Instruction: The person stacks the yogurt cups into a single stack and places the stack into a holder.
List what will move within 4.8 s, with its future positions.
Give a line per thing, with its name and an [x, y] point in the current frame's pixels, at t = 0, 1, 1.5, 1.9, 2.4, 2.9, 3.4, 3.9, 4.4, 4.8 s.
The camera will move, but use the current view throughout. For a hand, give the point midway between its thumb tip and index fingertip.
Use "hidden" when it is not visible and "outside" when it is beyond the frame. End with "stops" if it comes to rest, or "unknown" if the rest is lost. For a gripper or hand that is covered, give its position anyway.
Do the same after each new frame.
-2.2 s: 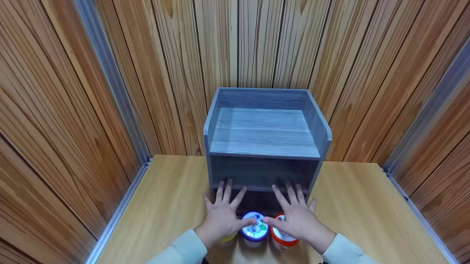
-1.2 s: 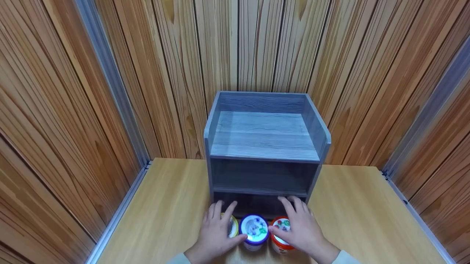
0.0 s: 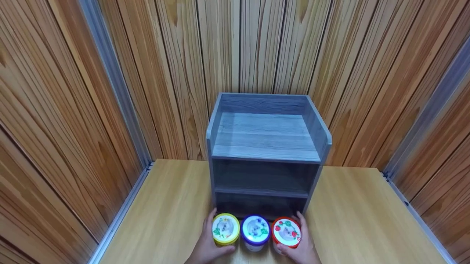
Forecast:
yogurt cup with red lid: [286, 235] [286, 235] [289, 233] [290, 227] [288, 220] [278, 218] [266, 217] [257, 216] [249, 216] [243, 216]
right hand: [291, 227] [290, 231] [293, 227] [294, 221] [292, 214] [282, 213] [270, 211] [261, 211] [253, 211] [247, 212]

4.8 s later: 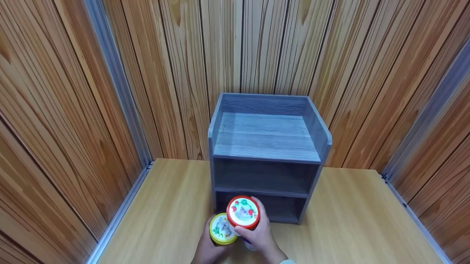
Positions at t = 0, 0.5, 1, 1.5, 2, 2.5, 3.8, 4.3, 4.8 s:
yogurt cup with red lid: [243, 215] [236, 215] [227, 217] [224, 217] stops
yogurt cup with blue-purple lid: [250, 243] [250, 243] [250, 243] [250, 243] [250, 243] [250, 243] [250, 243] [255, 233] [256, 234]
right hand: [247, 211] [239, 211] [232, 212] [228, 213] [227, 212] [230, 212] [262, 218] [265, 226] [261, 230]

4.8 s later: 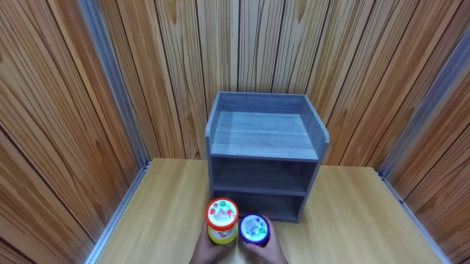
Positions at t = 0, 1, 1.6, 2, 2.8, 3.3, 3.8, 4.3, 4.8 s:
yogurt cup with blue-purple lid: [254, 232] [258, 229] [259, 223] [260, 220] [260, 213] [260, 206] [258, 201] [255, 197] [251, 193]
right hand: [260, 229] [262, 224] [265, 220] [266, 216] [267, 208] [265, 202] [264, 195] [260, 193] [257, 189]

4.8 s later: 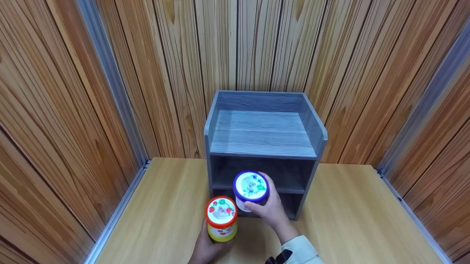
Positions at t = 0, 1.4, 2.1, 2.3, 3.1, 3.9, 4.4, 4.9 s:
yogurt cup with blue-purple lid: [250, 191] [224, 198] [221, 200] stops
right hand: [256, 187] [229, 192] [226, 193] [226, 193] [234, 190] [265, 163] [291, 143] [313, 126]

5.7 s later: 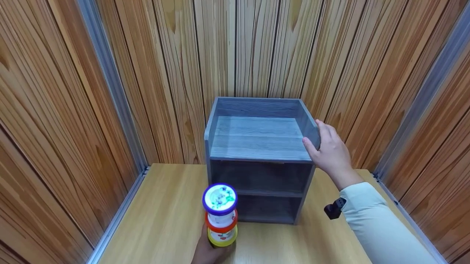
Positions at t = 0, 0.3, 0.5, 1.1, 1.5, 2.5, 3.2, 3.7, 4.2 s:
yogurt cup with yellow lid: [222, 243] [222, 243] [223, 242] [226, 240] [228, 235] [231, 222] [236, 207] [237, 197] hidden
yogurt cup with red lid: [222, 230] [222, 230] [222, 229] [225, 226] [227, 220] [232, 204] [236, 187] [238, 175] hidden
yogurt cup with blue-purple lid: [220, 205] [220, 205] [221, 205] [224, 201] [227, 194] [233, 175] [237, 156] [240, 142] hidden
left hand: [227, 230] [227, 229] [226, 229] [229, 226] [231, 220] [235, 209] [239, 195] [241, 186] unknown

